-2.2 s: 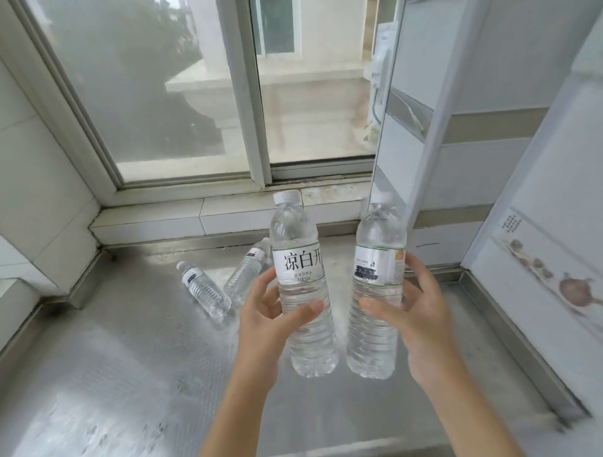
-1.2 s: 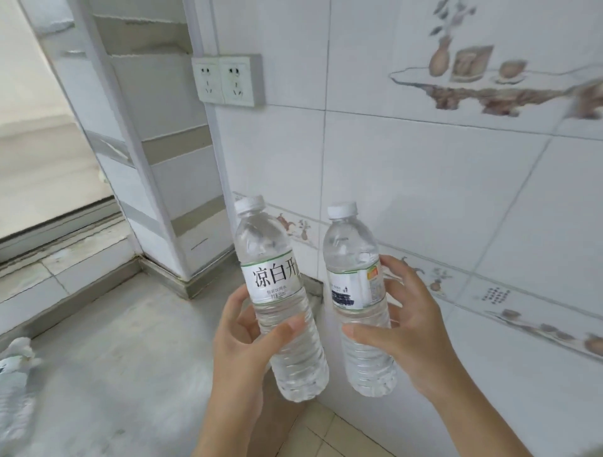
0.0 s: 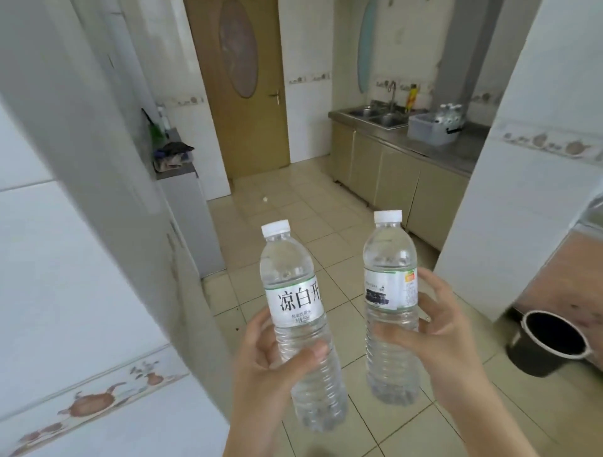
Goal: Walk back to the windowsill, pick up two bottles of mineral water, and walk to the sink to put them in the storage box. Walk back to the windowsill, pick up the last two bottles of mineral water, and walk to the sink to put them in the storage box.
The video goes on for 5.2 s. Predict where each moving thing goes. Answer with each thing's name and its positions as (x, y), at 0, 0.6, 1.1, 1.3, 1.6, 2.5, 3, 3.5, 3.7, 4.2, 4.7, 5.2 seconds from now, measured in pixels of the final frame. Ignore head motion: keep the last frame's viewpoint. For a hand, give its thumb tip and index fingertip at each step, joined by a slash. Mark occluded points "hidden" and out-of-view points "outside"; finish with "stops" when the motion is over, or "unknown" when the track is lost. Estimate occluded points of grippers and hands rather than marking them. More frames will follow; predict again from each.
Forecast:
clear water bottle with white cap: (301, 327) (354, 186) (370, 149) (375, 132) (374, 122) (390, 99) (410, 90) (425, 90) (430, 91) (430, 108) (429, 100) (427, 91)
clear water bottle with white cap: (391, 308) (405, 185) (406, 145) (406, 129) (401, 117) (407, 95) (427, 91) (434, 86) (437, 89) (434, 102) (432, 99) (432, 92)
left hand: (331, 366)/(293, 304) (366, 197)/(350, 181) (379, 154)/(366, 145) (383, 137)/(371, 131) (381, 124)/(370, 120) (392, 104)/(389, 100) (414, 92)/(411, 92) (427, 98)/(427, 93) (433, 99)/(431, 95) (430, 116)/(433, 112) (434, 108)/(439, 100) (448, 92)/(455, 87)
right hand: (377, 340)/(405, 267) (395, 204)/(420, 174) (401, 157)/(416, 142) (402, 139)/(415, 127) (396, 129)/(409, 115) (402, 105)/(416, 98) (420, 96)/(430, 94) (429, 93)/(442, 88) (433, 96)/(447, 91) (437, 108)/(442, 104) (437, 104)/(443, 101) (449, 92)/(459, 91)

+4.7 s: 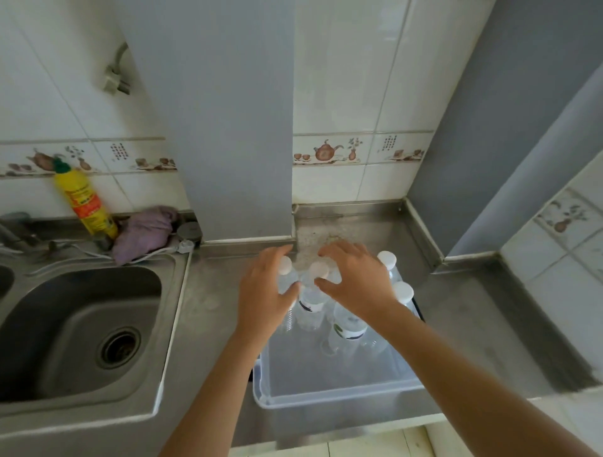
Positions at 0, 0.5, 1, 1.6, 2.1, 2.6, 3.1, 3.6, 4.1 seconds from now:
clear water bottle with white cap: (285, 293) (317, 322) hidden hidden hidden hidden hidden hidden hidden
clear water bottle with white cap: (313, 297) (349, 321) hidden hidden hidden hidden hidden hidden hidden
left hand: (299, 286)/(290, 250) (468, 318)/(467, 275) outside unknown
right hand: (317, 282)/(321, 256) (527, 348)/(539, 309) unknown

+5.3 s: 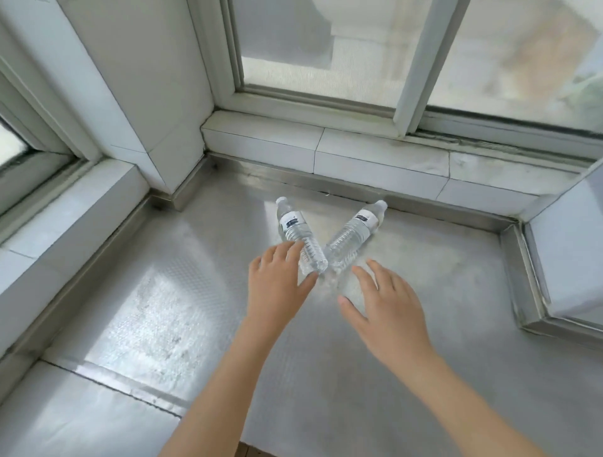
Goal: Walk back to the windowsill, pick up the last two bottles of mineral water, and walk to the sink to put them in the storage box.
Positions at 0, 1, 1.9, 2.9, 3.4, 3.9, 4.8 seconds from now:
clear water bottle with white cap: (301, 236) (296, 239) (264, 423) hidden hidden hidden hidden
clear water bottle with white cap: (354, 236) (349, 236) (354, 357) hidden hidden hidden hidden
left hand: (315, 272)/(299, 245) (311, 237)/(289, 221) (322, 435)/(195, 404) unknown
right hand: (346, 297)/(359, 277) (337, 238)/(357, 223) (348, 406)/(358, 310) unknown

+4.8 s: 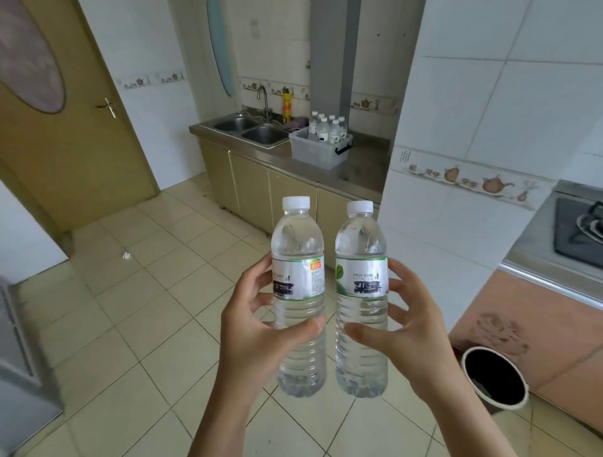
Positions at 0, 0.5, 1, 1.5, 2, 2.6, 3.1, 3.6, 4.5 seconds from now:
clear water bottle with white cap: (299, 297) (284, 179) (269, 142) (263, 113) (287, 103) (304, 104) (309, 113) (309, 127) (304, 123)
clear water bottle with white cap: (361, 300) (322, 182) (299, 143) (290, 119) (303, 107) (312, 110) (318, 115) (314, 124) (311, 125)
left hand: (324, 330)/(281, 260) (299, 194)/(273, 159) (280, 154)/(262, 126) (270, 123)/(259, 103) (292, 111)/(284, 94) (305, 111)/(306, 96) (309, 118)/(311, 109) (309, 134)/(309, 123) (308, 126)/(311, 115)
right hand: (347, 333)/(376, 265) (314, 200)/(326, 164) (294, 157)/(302, 131) (284, 130)/(294, 108) (297, 115)/(308, 98) (306, 117)/(318, 104) (311, 121)/(321, 109) (309, 129)/(317, 117) (310, 123)/(318, 117)

